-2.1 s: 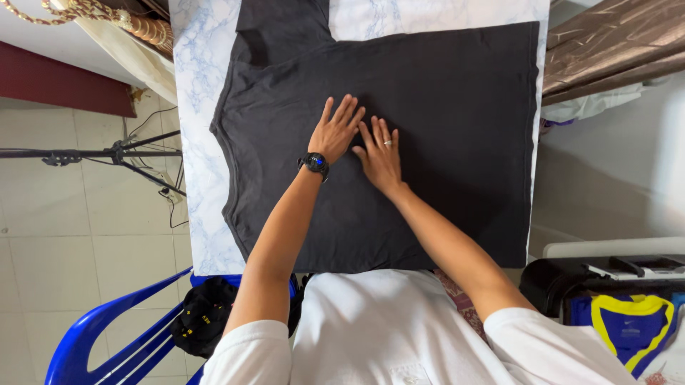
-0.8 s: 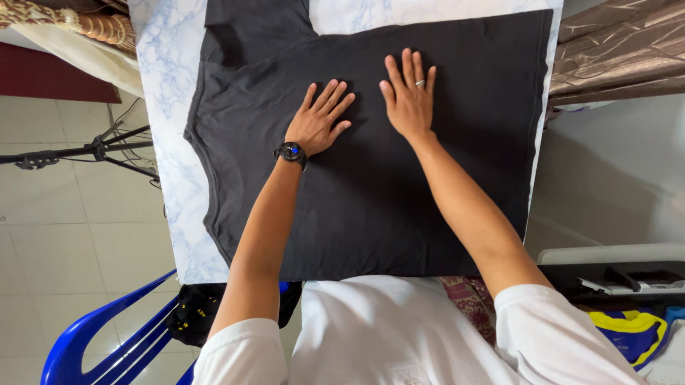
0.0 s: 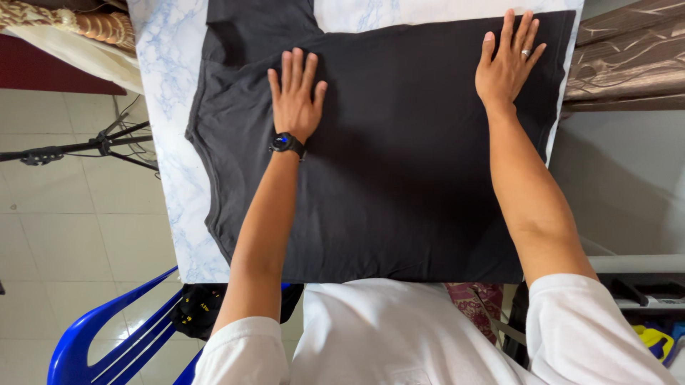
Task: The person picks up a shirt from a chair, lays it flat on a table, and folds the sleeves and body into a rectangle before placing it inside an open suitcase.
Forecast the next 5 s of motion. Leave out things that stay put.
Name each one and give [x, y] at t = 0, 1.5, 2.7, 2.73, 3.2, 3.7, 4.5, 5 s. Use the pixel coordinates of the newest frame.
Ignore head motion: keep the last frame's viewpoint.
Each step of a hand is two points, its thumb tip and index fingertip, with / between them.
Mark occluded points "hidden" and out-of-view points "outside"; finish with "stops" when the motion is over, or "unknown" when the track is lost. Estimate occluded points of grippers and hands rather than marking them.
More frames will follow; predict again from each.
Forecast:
black T-shirt with green and white print: [375, 153] [374, 180] [389, 190] [387, 189] [376, 193] [374, 190] [373, 187] [372, 193]
left hand: [324, 83]/[313, 54] [251, 96]/[222, 75] [221, 116]/[203, 107] [226, 135]/[213, 129] [238, 229]/[234, 224] [207, 115]/[206, 124] [205, 120]/[206, 129] [269, 132]/[257, 114]
right hand: [489, 35]/[512, 9] [510, 96]/[511, 76] [553, 101]/[563, 101] [549, 116]/[557, 115] [533, 179]/[538, 176] [537, 96]/[557, 94] [549, 94]/[552, 102] [468, 109]/[478, 96]

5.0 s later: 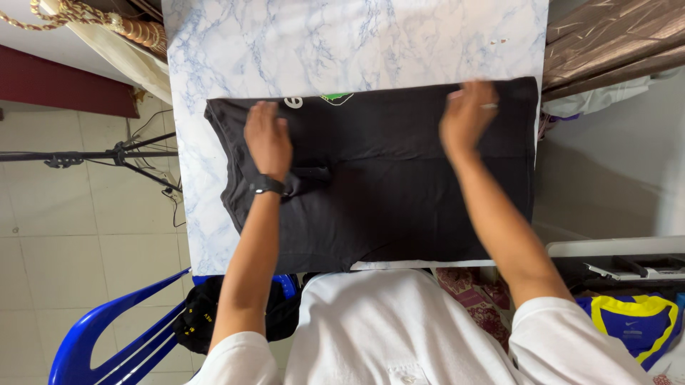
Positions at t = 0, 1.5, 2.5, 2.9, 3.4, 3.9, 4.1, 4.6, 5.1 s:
black T-shirt with green and white print: [377, 174] [377, 173] [377, 173] [376, 173] [374, 175] [371, 180] [372, 182] [369, 185] [369, 187]
left hand: [281, 122]/[271, 104] [316, 119]/[305, 97] [315, 119]/[305, 97] [315, 119]/[304, 96] [306, 121]/[300, 103] [277, 192]/[255, 172] [277, 205]/[268, 183] [268, 235]/[270, 223] [264, 234]/[268, 219]
right hand: [458, 93]/[466, 80] [492, 80]/[512, 65] [436, 104]/[446, 83] [503, 86]/[521, 69] [464, 103]/[479, 88] [318, 188]/[326, 164] [321, 185]/[319, 162] [333, 208]/[329, 197] [323, 206]/[320, 191]

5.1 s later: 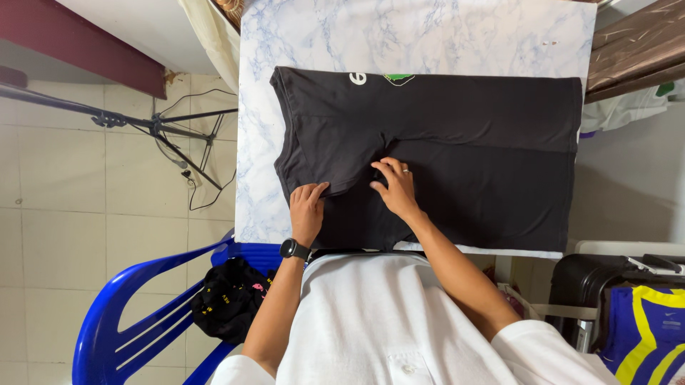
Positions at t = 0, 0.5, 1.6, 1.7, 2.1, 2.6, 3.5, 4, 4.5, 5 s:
left hand: [318, 201]/[325, 186] [311, 180]/[311, 168] [315, 130]/[296, 110] [311, 134]/[294, 113] [306, 142]/[294, 122] [346, 108]/[342, 85] [312, 86]/[297, 66] [312, 87]/[296, 67] [311, 87]/[296, 67] [340, 113]/[330, 92]
right hand: [374, 182]/[374, 165] [384, 155]/[383, 155] [381, 115]/[388, 96] [382, 113]/[389, 94] [381, 123]/[387, 106] [353, 117]/[354, 95] [431, 93]/[440, 74] [497, 93]/[513, 79] [548, 92]/[565, 80] [548, 96]/[569, 86]

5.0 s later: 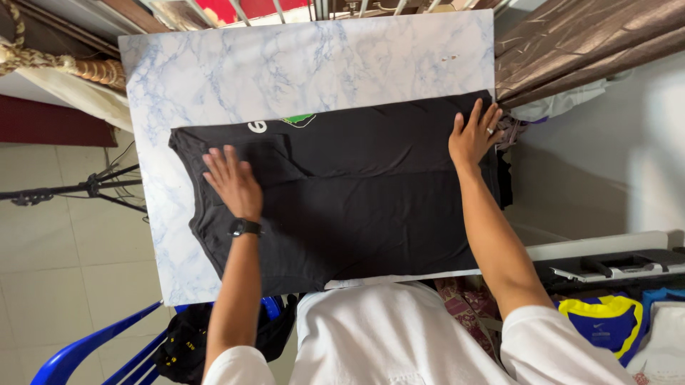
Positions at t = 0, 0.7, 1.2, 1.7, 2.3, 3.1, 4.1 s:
black T-shirt with green and white print: [342, 195] [339, 176] [338, 175] [341, 174] [339, 177] [336, 177] [336, 171]
left hand: [244, 164]/[228, 146] [272, 144]/[259, 125] [267, 158]/[248, 139] [252, 272]/[223, 273] [242, 265]/[241, 268] [249, 245]/[233, 219] [238, 253]/[236, 246]
right hand: [458, 113]/[479, 98] [420, 122]/[436, 104] [424, 154]/[436, 135] [458, 223]/[486, 214] [462, 225]/[474, 228] [463, 207]/[469, 188] [463, 225]/[460, 218]

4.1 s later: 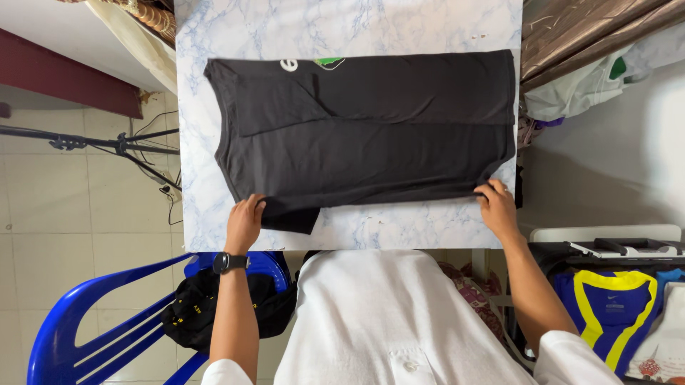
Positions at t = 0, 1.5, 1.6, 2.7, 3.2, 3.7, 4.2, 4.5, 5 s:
left hand: [262, 202]/[261, 197] [246, 138]/[226, 127] [242, 149]/[223, 139] [228, 147]/[231, 150] [229, 165]/[227, 162] [231, 172]/[219, 161] [259, 130]/[254, 105] [267, 122]/[266, 114] [253, 130]/[254, 128]
right hand: [480, 198]/[477, 191] [487, 143]/[505, 134] [491, 148]/[509, 140] [515, 142]/[527, 137] [516, 146]/[519, 149] [510, 160]/[525, 153] [487, 128]/[485, 120] [490, 141]/[492, 136] [502, 171]/[506, 163]

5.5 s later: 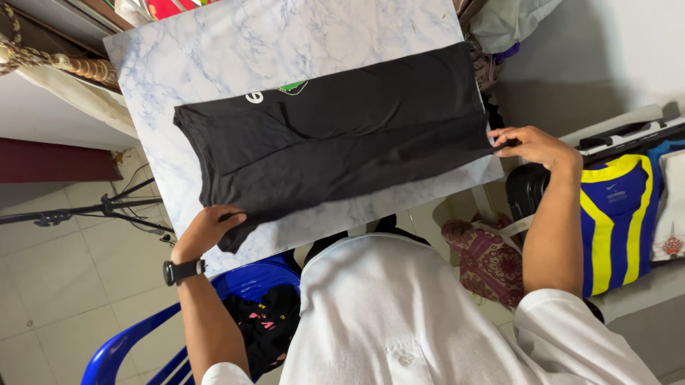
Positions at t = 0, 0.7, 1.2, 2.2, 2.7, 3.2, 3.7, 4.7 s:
black T-shirt with green and white print: [340, 139] [337, 124] [335, 124] [334, 124] [337, 123] [338, 123] [334, 129] [340, 159]
left hand: [243, 217]/[242, 213] [224, 143]/[220, 144] [212, 131]/[196, 116] [224, 171]/[217, 171] [219, 171]/[210, 169] [217, 178]/[196, 176] [213, 200]/[207, 198] [284, 167]/[269, 154]
right hand: [501, 156]/[501, 154] [476, 69]/[477, 64] [464, 66]/[478, 46] [329, 156]/[326, 149] [342, 165]/[338, 150] [437, 130]/[450, 113] [466, 126]/[477, 116] [390, 145]/[395, 125]

